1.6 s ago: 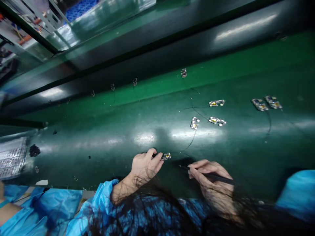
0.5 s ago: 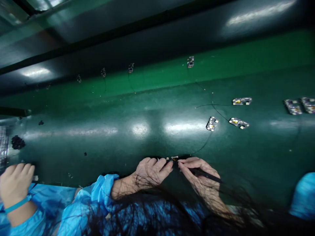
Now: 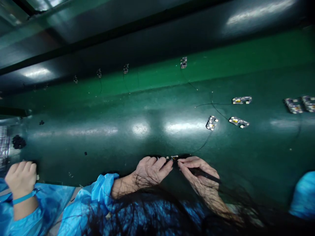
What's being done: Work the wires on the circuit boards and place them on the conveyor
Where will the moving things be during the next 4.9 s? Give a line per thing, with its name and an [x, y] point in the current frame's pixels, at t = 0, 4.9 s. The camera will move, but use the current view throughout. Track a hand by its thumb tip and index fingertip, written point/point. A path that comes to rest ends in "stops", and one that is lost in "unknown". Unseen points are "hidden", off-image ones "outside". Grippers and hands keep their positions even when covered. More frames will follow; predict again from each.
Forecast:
small circuit board with wire: [173, 158] [146, 52]

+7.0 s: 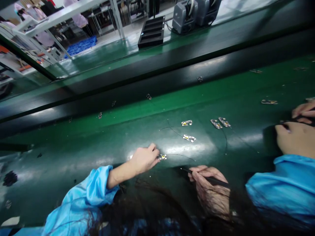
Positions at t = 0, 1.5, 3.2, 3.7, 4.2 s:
small circuit board with wire: [162, 157] [165, 177] [159, 173] [151, 154] [137, 97]
white sticker sheet: [132, 157] [127, 187] hidden [137, 169] [133, 109]
black tweezers: hidden [174, 177] [166, 169] hidden hidden
left hand: [161, 159]/[155, 150] [146, 185]/[158, 180] unknown

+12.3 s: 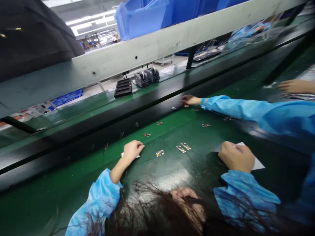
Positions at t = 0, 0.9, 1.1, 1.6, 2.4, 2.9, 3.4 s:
small circuit board with wire: [159, 153] [146, 218] [147, 218] [145, 218] [140, 213] [141, 212] [144, 213]
white sticker sheet: [130, 155] outside outside outside outside outside outside
black tweezers: [191, 200] [179, 218] [168, 219] [165, 222] [165, 217] [158, 214] [159, 215]
left hand: [143, 145]/[142, 147] [148, 224]/[146, 213] [145, 227]/[146, 221] [137, 222]/[144, 214] [138, 220]/[139, 215] [135, 224]/[142, 219] [136, 227]/[144, 221]
right hand: [239, 150]/[236, 148] [171, 200]/[171, 199] [156, 221]/[163, 222] [155, 220]/[159, 224] [154, 218]/[159, 218] [147, 216]/[150, 217] [147, 216]/[150, 218]

